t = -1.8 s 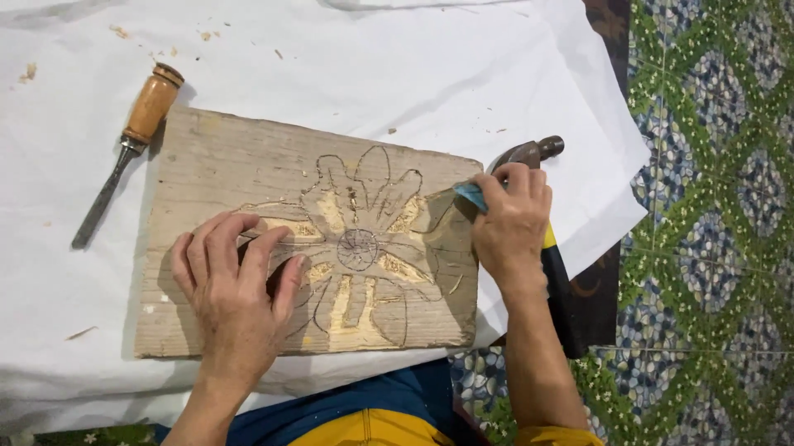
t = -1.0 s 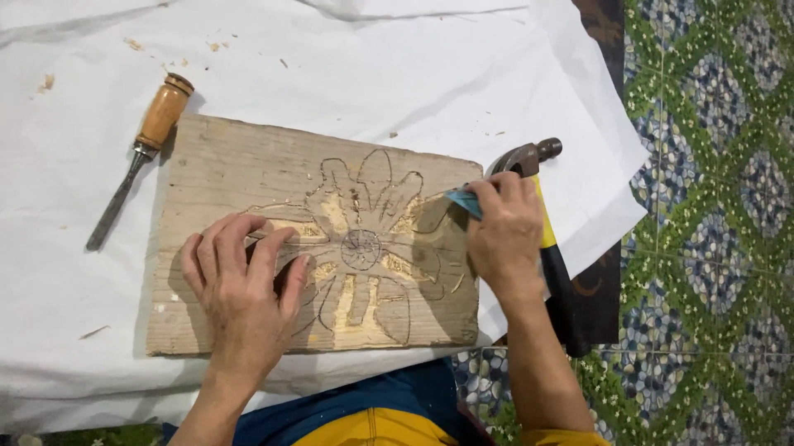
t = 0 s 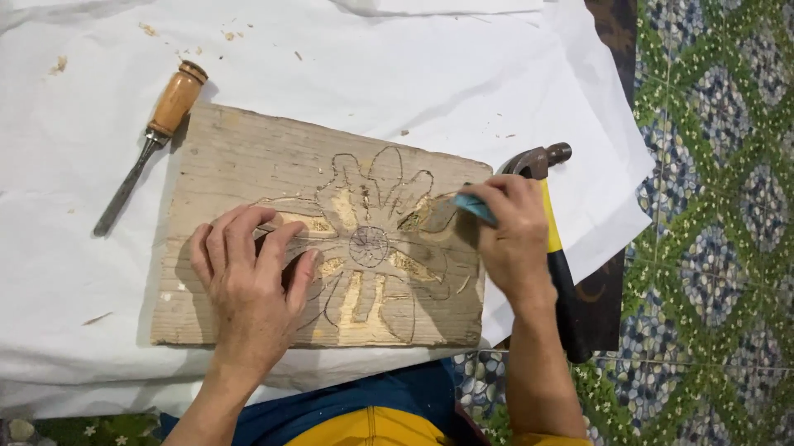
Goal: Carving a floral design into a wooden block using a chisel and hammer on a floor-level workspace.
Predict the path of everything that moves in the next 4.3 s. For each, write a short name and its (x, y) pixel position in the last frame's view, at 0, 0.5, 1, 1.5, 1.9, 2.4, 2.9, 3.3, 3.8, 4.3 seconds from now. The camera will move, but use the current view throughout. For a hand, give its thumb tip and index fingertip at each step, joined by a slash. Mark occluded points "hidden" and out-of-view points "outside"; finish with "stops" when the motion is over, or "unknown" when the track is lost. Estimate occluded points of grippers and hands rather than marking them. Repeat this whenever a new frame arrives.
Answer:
blue sandpaper piece: (474, 207) (470, 204) (463, 211) (466, 220) (487, 262) (531, 266) (539, 270) (535, 267) (532, 267) (527, 265)
left hand: (314, 255)/(301, 232) (314, 255)/(301, 232) (315, 253)/(300, 228) (314, 254)/(300, 230) (314, 255)/(303, 230) (456, 260)/(456, 227) (488, 209)/(479, 175) (493, 208)/(493, 204) (459, 183)/(463, 179) (472, 208)/(477, 192)
right hand: (476, 200)/(464, 191) (474, 203)/(472, 191) (453, 209)/(457, 193) (457, 212)/(466, 199) (484, 255)/(469, 247) (528, 258)/(527, 246) (539, 264)/(535, 252) (535, 263)/(532, 250) (533, 261)/(530, 250) (526, 259)/(523, 247)

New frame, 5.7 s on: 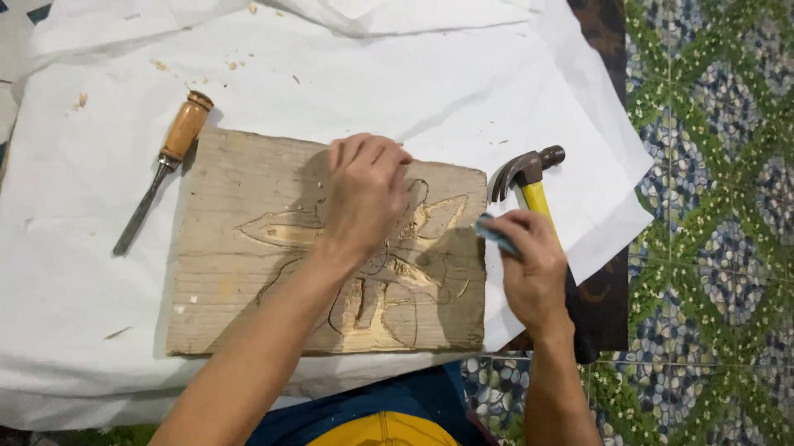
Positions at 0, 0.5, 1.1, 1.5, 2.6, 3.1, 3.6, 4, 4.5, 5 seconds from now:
blue sandpaper piece: (495, 234) (447, 229) (447, 222) (452, 211) (452, 208) (440, 218) (471, 204) (452, 211) (441, 217) (433, 222)
left hand: (397, 165)/(408, 163) (385, 250)/(391, 232) (384, 245)/(390, 231) (386, 246)/(389, 231) (395, 246)/(395, 237) (395, 248)/(396, 238) stops
right hand: (502, 237)/(482, 222) (454, 226)/(435, 215) (455, 216)/(436, 209) (465, 212)/(445, 201) (471, 208)/(465, 202) (439, 217)/(444, 211) (484, 209)/(482, 198) (463, 214)/(461, 202) (447, 215)/(442, 208) (451, 218)/(438, 210)

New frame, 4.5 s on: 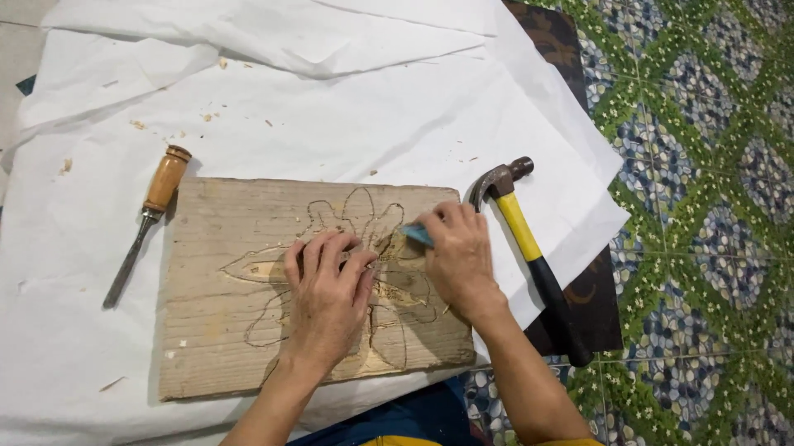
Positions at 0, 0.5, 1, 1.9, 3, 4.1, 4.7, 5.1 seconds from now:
blue sandpaper piece: (417, 234) (410, 240) (427, 231) (458, 238) (451, 241) (443, 248) (452, 250) (441, 254)
right hand: (422, 232)/(417, 226) (426, 234)/(412, 228) (438, 225)/(428, 221) (468, 229)/(451, 230) (462, 230)/(441, 234) (457, 244)/(434, 241) (467, 250)/(438, 242) (456, 249)/(426, 246)

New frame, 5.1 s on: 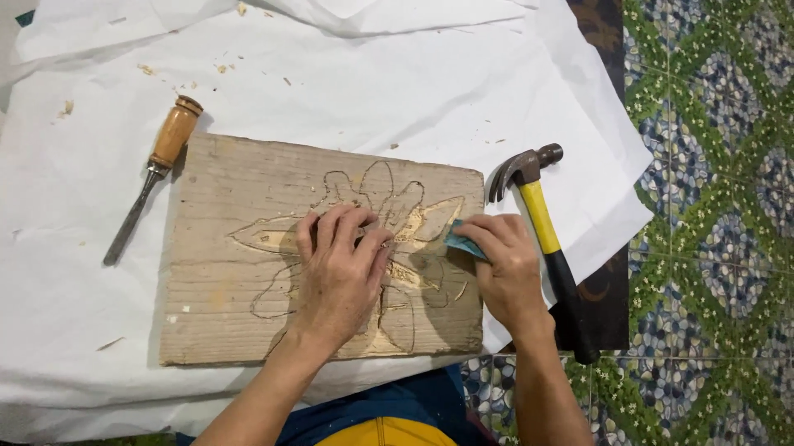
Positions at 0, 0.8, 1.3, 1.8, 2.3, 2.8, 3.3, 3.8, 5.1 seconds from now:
blue sandpaper piece: (465, 242) (495, 241) (478, 219) (456, 266) (508, 262) (486, 230) (448, 218) (406, 296) (389, 348)
wooden-handled chisel: (155, 172) (155, 172) (155, 172) (155, 172) (155, 172) (155, 172) (155, 172) (155, 172) (179, 171)
claw hammer with yellow and black handle: (550, 245) (550, 245) (550, 245) (550, 245) (550, 245) (550, 245) (550, 245) (550, 245) (552, 268)
left hand: (389, 247)/(389, 238) (436, 230)/(437, 229) (430, 228)/(453, 208) (433, 206)/(449, 189) (465, 380)/(472, 370) (346, 276)/(340, 244) (354, 261)/(341, 235) (292, 261)/(272, 236) (201, 159)/(185, 154)
right hand: (482, 238)/(451, 232) (500, 240)/(492, 226) (486, 216)/(476, 201) (485, 265)/(457, 263) (518, 276)/(513, 257) (502, 240)/(488, 221) (463, 226)/(452, 209) (415, 323)/(413, 282) (517, 242)/(544, 219)

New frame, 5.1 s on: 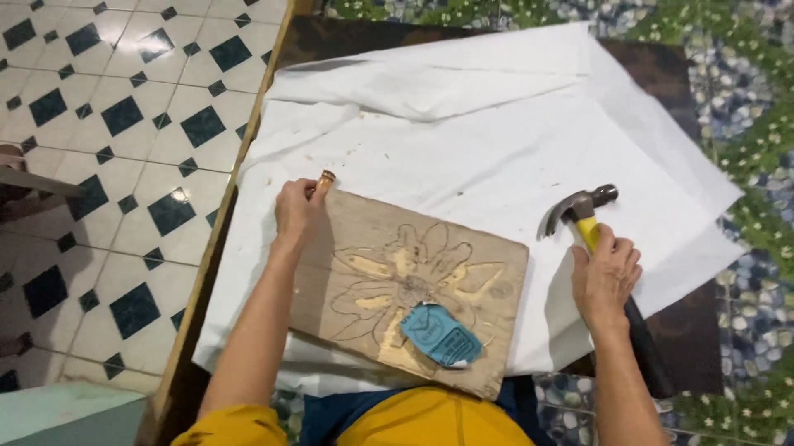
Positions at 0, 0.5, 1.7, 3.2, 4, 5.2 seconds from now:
wooden-handled chisel: (315, 198) (368, 166) (550, 256) (510, 168) (552, 255) (554, 246)
claw hammer with yellow and black handle: (610, 275) (614, 312) (648, 370) (627, 361) (627, 366) (636, 373)
left hand: (325, 189)/(318, 188) (374, 193)/(386, 149) (584, 289)/(591, 272) (531, 188)/(520, 166) (595, 303)/(602, 281) (588, 281)/(599, 260)
right hand: (574, 251)/(599, 228) (637, 268)/(619, 264) (648, 340)/(646, 334) (629, 326)/(627, 319) (634, 330)/(634, 329) (647, 339)/(647, 332)

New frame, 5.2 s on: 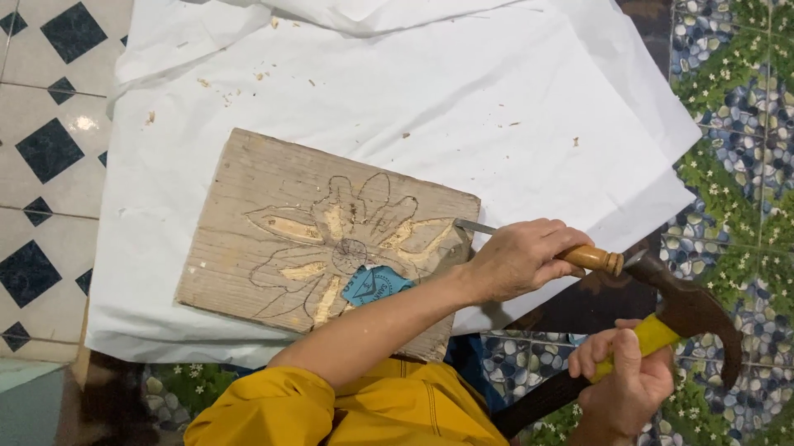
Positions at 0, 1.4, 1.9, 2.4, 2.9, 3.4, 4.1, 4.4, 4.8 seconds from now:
wooden-handled chisel: (540, 244) (536, 245) (539, 244) (534, 242) (541, 241) (543, 241) (539, 244) (540, 239) (428, 196)
claw hammer with yellow and black handle: (610, 362) (615, 360) (613, 366) (592, 353) (615, 359) (609, 354) (601, 354) (622, 356) (603, 348)
left hand: (570, 269)/(586, 246) (568, 270)/(582, 251) (574, 269)/(587, 249) (571, 264)/(580, 247) (573, 266)/(588, 241) (577, 264)/(592, 243) (569, 268)/(581, 250) (586, 253)/(596, 247) (467, 214)/(456, 204)
right hand: (629, 332)/(628, 324) (636, 328)/(632, 328) (629, 339)/(627, 333) (604, 325)/(602, 320) (638, 333)/(635, 331) (622, 332)/(618, 327) (611, 327)/(607, 334) (639, 331)/(636, 331) (611, 320)/(608, 318)

